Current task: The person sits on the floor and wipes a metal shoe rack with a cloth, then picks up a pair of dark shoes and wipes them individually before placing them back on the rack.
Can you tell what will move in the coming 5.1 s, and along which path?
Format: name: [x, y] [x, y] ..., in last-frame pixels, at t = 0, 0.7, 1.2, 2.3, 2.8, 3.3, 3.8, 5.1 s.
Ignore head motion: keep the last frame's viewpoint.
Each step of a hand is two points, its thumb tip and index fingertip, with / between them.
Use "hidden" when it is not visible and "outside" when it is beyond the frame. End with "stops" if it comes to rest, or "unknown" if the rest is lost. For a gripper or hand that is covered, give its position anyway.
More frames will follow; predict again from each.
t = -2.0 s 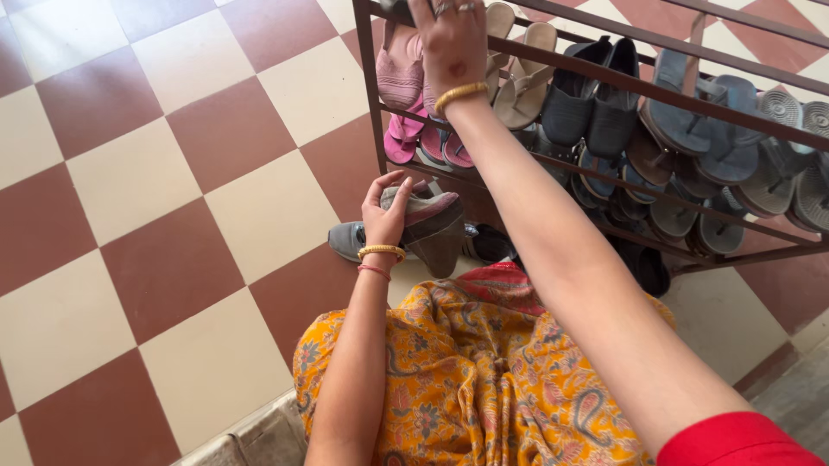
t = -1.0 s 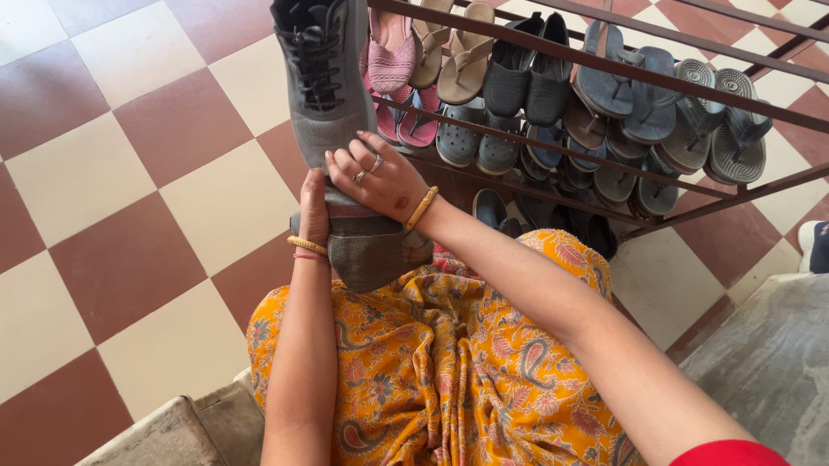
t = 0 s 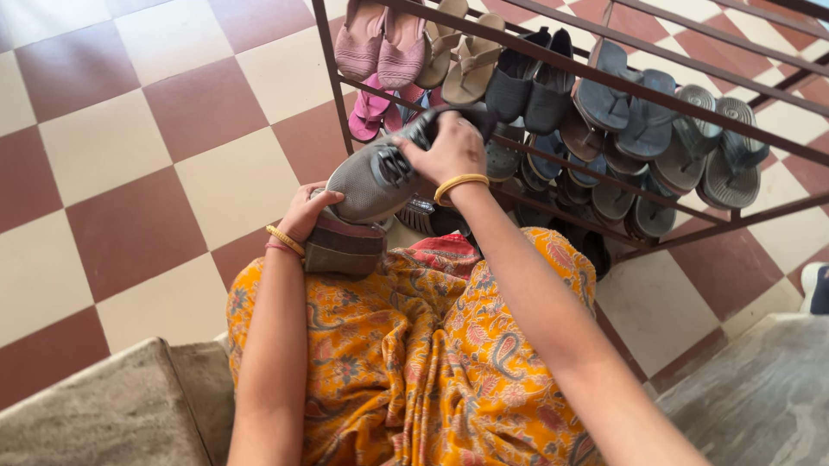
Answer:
grey-brown cloth: [345, 246] [299, 230] [280, 174] [350, 174] [374, 186] [371, 189] [317, 255] [348, 230]
grey sneaker with black laces: [395, 166] [352, 190] [368, 168] [374, 150] [392, 153] [404, 174] [367, 199] [352, 268]
left hand: [337, 196]/[348, 191] [212, 186]/[222, 204] [383, 185]/[362, 164] [397, 202]/[379, 178] [408, 211]/[392, 184] [386, 194]/[377, 187] [321, 248]/[302, 238] [311, 182]/[314, 193]
right hand: [398, 142]/[442, 127] [366, 175]/[358, 178] [380, 185]/[364, 184] [404, 169]/[385, 171] [407, 149]/[382, 160] [407, 177]/[392, 178] [391, 183]/[397, 188] [344, 190]/[328, 203]

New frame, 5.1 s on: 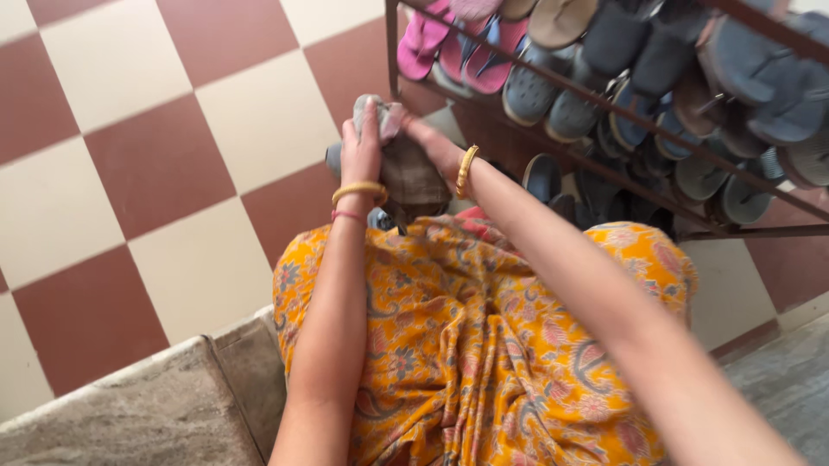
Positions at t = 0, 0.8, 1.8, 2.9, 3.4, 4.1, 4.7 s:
grey-brown cloth: [404, 166] [434, 111] [586, 45] [712, 106] [706, 75] outside outside
left hand: [369, 106]/[367, 119] [441, 139]/[412, 96] [542, 48]/[529, 49] [674, 44]/[697, 9] [748, 26]/outside outside outside
right hand: [406, 119]/[384, 133] [435, 54]/[425, 62] outside outside [825, 19]/[803, 4] outside outside

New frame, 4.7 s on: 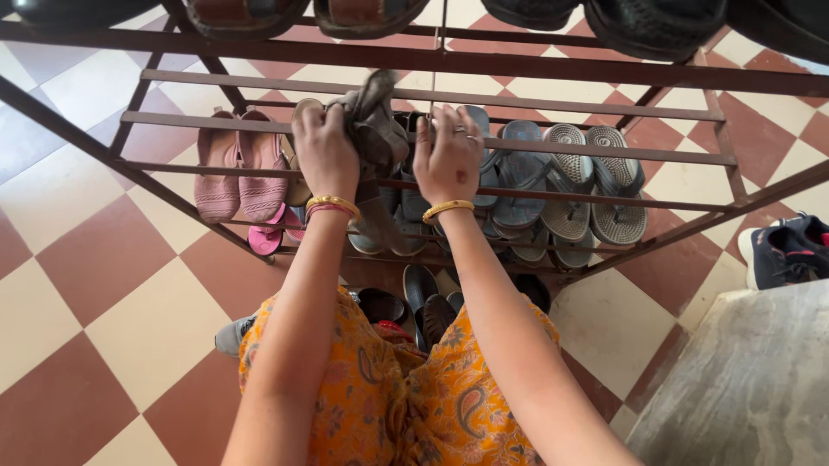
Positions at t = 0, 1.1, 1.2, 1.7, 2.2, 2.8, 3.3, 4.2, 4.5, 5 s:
grey-brown cloth: [373, 136] [394, 123] [366, 120] [415, 151] [405, 162] [411, 169] [409, 172] [267, 155] [264, 95] [236, 108]
left hand: [334, 125]/[338, 98] [351, 114]/[351, 80] [328, 108]/[319, 81] [400, 138]/[419, 129] [390, 155]/[401, 129] [377, 176]/[390, 159] [391, 173]/[416, 153] [245, 142]/[251, 135] [252, 133]/[262, 92] [223, 113]/[226, 112]
right hand: [421, 122]/[435, 110] [429, 124]/[451, 95] [431, 123]/[451, 96] [432, 122]/[453, 94] [431, 122]/[451, 98] [449, 123]/[461, 97] [435, 125]/[438, 101] [381, 162]/[405, 109] [378, 168]/[405, 108] [396, 174]/[425, 119]

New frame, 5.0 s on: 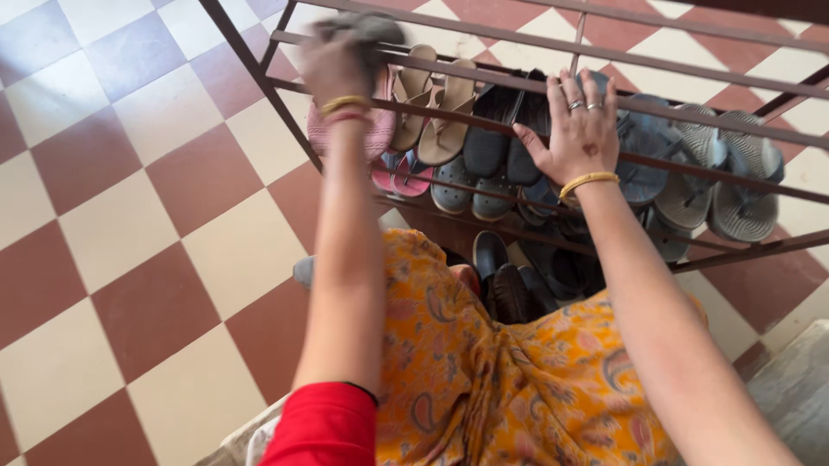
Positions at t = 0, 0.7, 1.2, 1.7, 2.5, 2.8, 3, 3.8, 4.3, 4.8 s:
grey-brown cloth: [365, 39] [390, 57] [390, 32] [297, 64] [435, 66] [355, 1] [253, 24] [368, 12] [407, 2] outside
left hand: [353, 41]/[354, 41] [361, 57]/[372, 48] [343, 57]/[335, 52] [211, 60]/[212, 62] [291, 47]/[227, 54] [289, 37]/[232, 32] [294, 46]/[224, 48] [303, 70]/[236, 32] [328, 62]/[314, 10] [332, 62]/[328, 23]
right hand: [517, 127]/[556, 76] [532, 122]/[574, 73] [389, 52]/[410, 8] [340, 83]/[306, 63] [450, 77]/[440, 53] [372, 3]/outside [289, 34]/[287, 14] [388, 24]/outside outside outside

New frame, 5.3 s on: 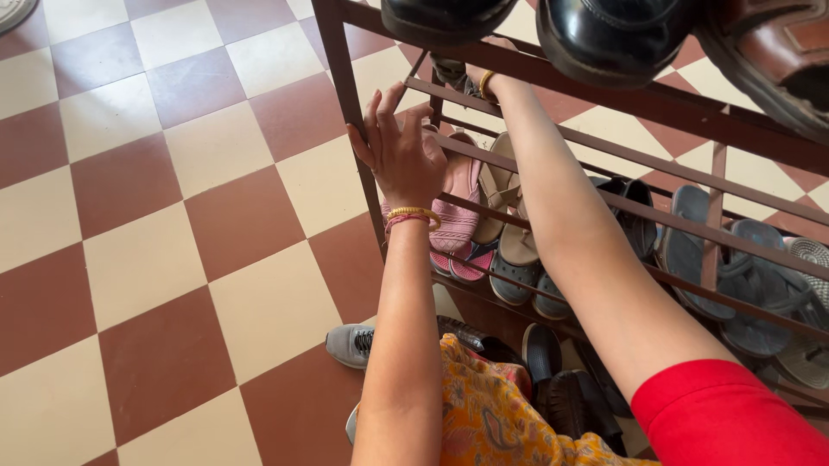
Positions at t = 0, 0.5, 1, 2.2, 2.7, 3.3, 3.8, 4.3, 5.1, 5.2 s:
grey-brown cloth: [453, 71] [424, 66] [478, 78] [552, 119] [512, 118] [644, 187] [548, 176] [664, 193] [727, 224] [653, 157]
left hand: [420, 140]/[429, 113] [420, 130]/[430, 113] [406, 131]/[419, 119] [382, 133]/[399, 126] [378, 120]/[393, 110] [580, 232]/[623, 193] [535, 157]/[543, 138] [628, 191]/[663, 156] [666, 220]/[711, 219] [629, 134]/[643, 98]
right hand: [478, 46]/[480, 42] [435, 68]/[448, 45] [511, 84]/[512, 79] [551, 103]/[556, 97] [486, 156]/[467, 117] [645, 209]/[641, 180] [760, 243]/[777, 229] outside outside/[816, 241] outside/[820, 236]

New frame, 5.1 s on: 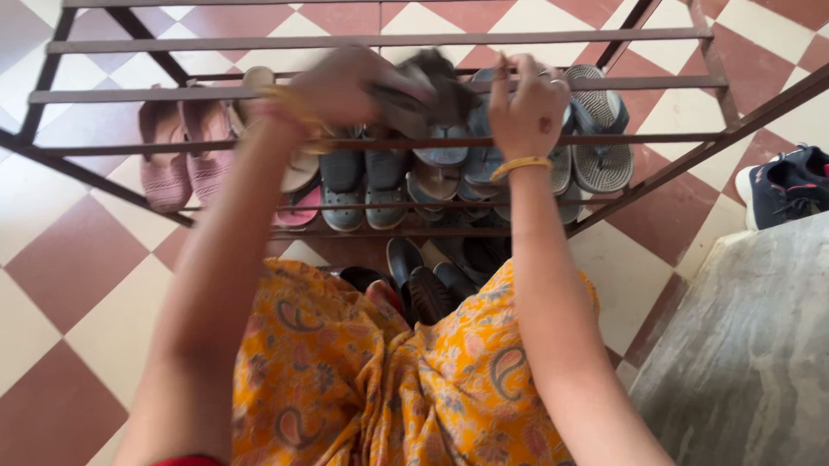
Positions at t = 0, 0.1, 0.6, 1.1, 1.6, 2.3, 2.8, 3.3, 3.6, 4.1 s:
grey-brown cloth: [425, 93] [352, 60] [322, 41] [386, 24] [610, 50] [637, 65] [668, 124] [683, 124] [640, 159] [602, 71]
left hand: [374, 115]/[411, 95] [310, 48]/[302, 8] [391, 0]/[364, 3] outside [521, 11]/[516, 11] [643, 62]/[646, 62] [658, 108]/[697, 104] [668, 95]/[705, 84] [635, 148]/[634, 141] [576, 84]/[597, 51]
right hand: [499, 60]/[507, 74] [497, 60]/[504, 67] [509, 61]/[513, 60] [511, 59]/[510, 71] [562, 84]/[566, 67] [708, 141]/[742, 131] [720, 152]/[753, 140] [714, 177]/[719, 154] [710, 185]/[718, 163] [689, 111]/[726, 90]

